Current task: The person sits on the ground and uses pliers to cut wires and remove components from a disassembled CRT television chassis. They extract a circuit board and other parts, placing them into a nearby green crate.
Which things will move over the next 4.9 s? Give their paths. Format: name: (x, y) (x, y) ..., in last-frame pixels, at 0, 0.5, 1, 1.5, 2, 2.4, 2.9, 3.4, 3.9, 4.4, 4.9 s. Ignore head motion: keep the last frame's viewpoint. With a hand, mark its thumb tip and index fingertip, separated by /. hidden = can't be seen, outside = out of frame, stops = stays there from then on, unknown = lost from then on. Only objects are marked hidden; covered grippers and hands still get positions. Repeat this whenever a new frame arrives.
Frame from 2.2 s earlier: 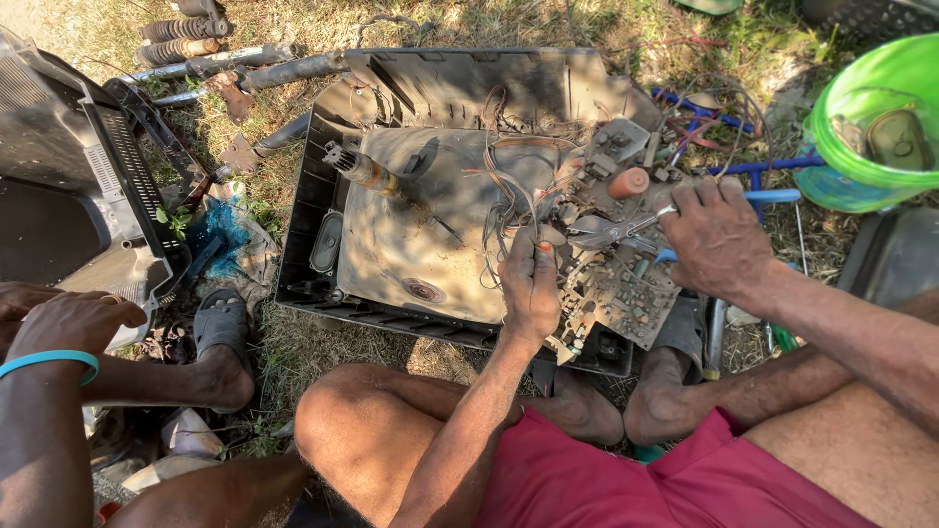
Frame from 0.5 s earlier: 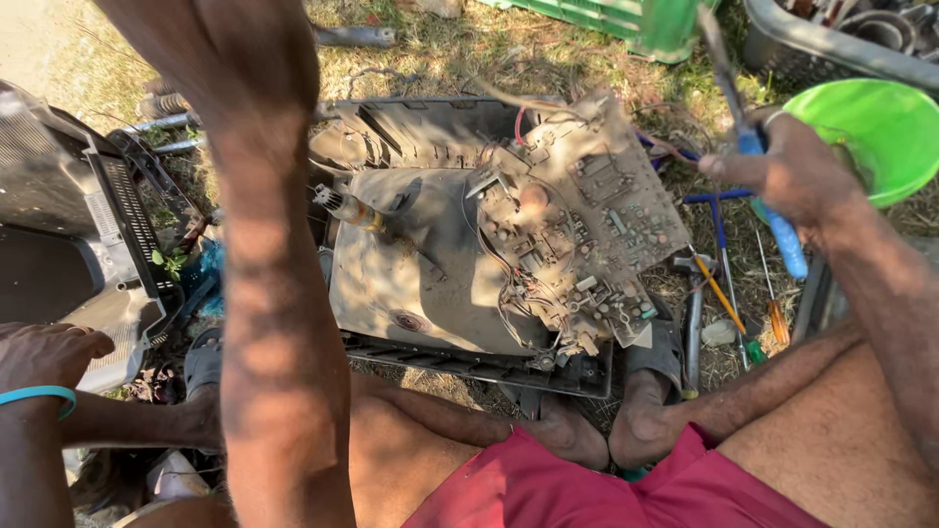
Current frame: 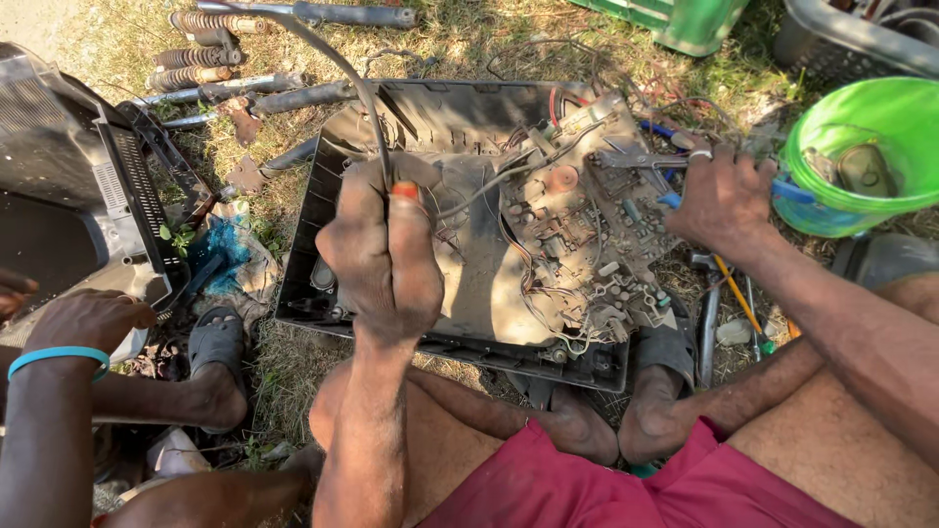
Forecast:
blue-handled cutting pliers: (693, 169) (688, 165) (673, 194) (672, 222) (729, 181) (706, 188) (710, 239) (710, 237) (768, 235) (833, 174) (817, 132)
dusty circuit board: (587, 227) (566, 217) (573, 219) (615, 226) (605, 233) (615, 229) (635, 214) (634, 216) (630, 210) (638, 216) (636, 222)
grey cable with thin wires: (389, 169) (351, 241) (337, 239) (562, 157) (636, 177) (621, 149) (583, 164) (561, 177) (585, 191) (586, 177) (590, 199)
left hand: (393, 189)/(421, 177) (365, 249)/(392, 231) (350, 241)/(374, 222) (551, 164)/(556, 155) (641, 183)/(655, 162) (625, 128)/(625, 119) (579, 132)/(586, 125) (560, 143)/(577, 148) (589, 177)/(597, 159) (595, 169)/(601, 163) (601, 191)/(608, 167)
right hand: (674, 215)/(706, 156) (658, 199)/(703, 174) (650, 218)/(682, 229) (640, 207)/(641, 232) (699, 175)/(703, 192) (674, 188)/(672, 205) (683, 232)/(665, 255) (683, 244)/(669, 266) (724, 262)/(742, 272) (793, 214)/(842, 207) (816, 187)/(896, 176)

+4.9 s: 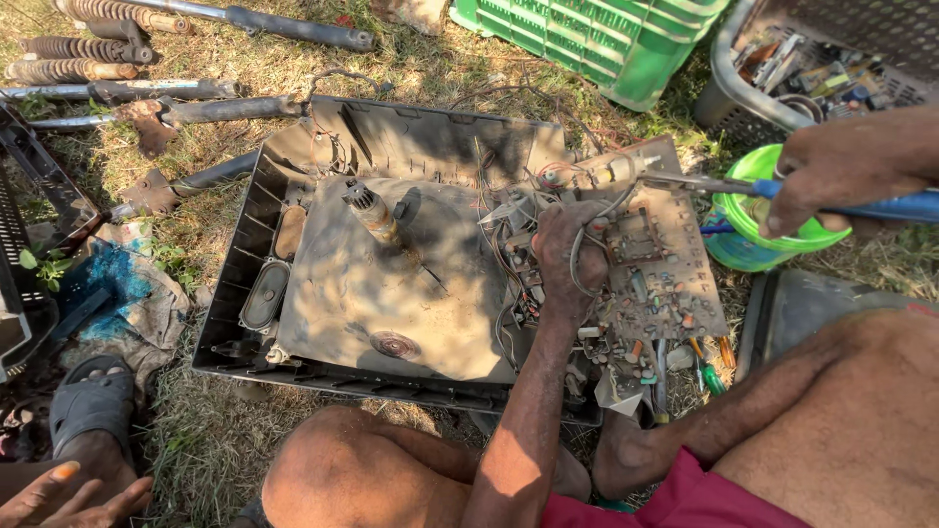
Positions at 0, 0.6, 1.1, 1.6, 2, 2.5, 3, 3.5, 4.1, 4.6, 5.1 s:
blue-handled cutting pliers: (770, 191) (774, 186) (766, 188) (755, 232) (743, 228) (755, 208) (797, 266) (741, 232) (738, 239) (726, 238) (756, 233)
dusty circuit board: (628, 261) (633, 259) (633, 257) (630, 258) (624, 259) (626, 258) (619, 255) (620, 257) (619, 255) (621, 249) (604, 270)
grey cable with thin wires: (584, 238) (595, 240) (591, 242) (587, 241) (585, 245) (584, 243) (563, 240) (564, 245) (562, 245) (527, 238) (538, 161)
left hand: (592, 230)/(604, 208) (601, 230)/(611, 211) (599, 238)/(613, 214) (607, 218)/(609, 214) (593, 220)/(602, 211) (592, 210)/(596, 204) (582, 207)/(588, 204) (592, 218)/(595, 210) (591, 217)/(594, 211) (528, 200)/(537, 199) (569, 118)/(574, 101)
right hand: (772, 236)/(833, 230) (782, 223)/(831, 223) (754, 230)/(810, 232) (743, 265)/(762, 253) (748, 263)/(773, 239) (749, 239)/(769, 183) (760, 292)/(781, 306) (709, 259)/(749, 270) (708, 272)/(735, 268) (705, 267)/(730, 268) (733, 229)/(715, 233)

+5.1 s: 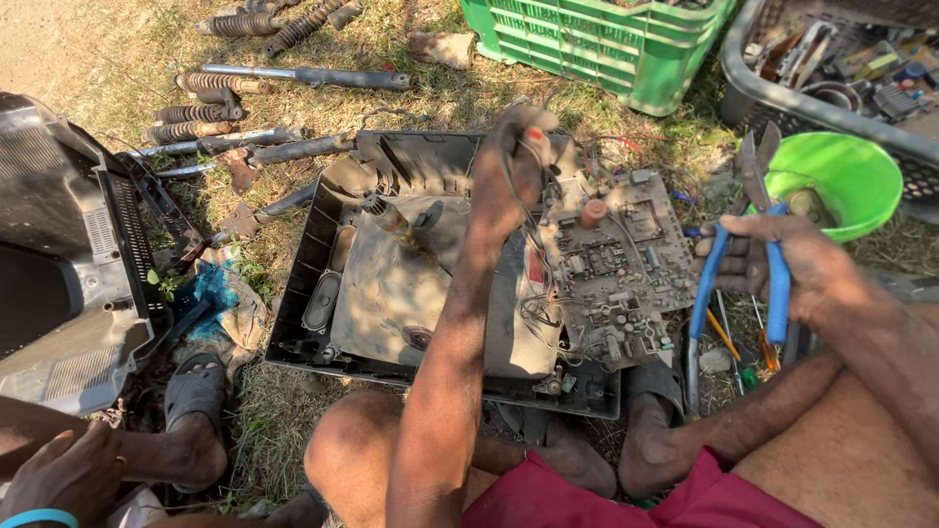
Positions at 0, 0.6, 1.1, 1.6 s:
blue-handled cutting pliers: (756, 220) (817, 204) (776, 216) (762, 216)
grey cable with thin wires: (524, 169) (597, 234) (515, 280) (456, 217)
left hand: (546, 129)/(552, 113) (641, 242)/(650, 244) (547, 276)/(558, 264) (460, 185)/(468, 194)
right hand: (730, 218)/(716, 224) (800, 188)/(767, 190) (760, 202)/(739, 214) (740, 202)/(718, 211)

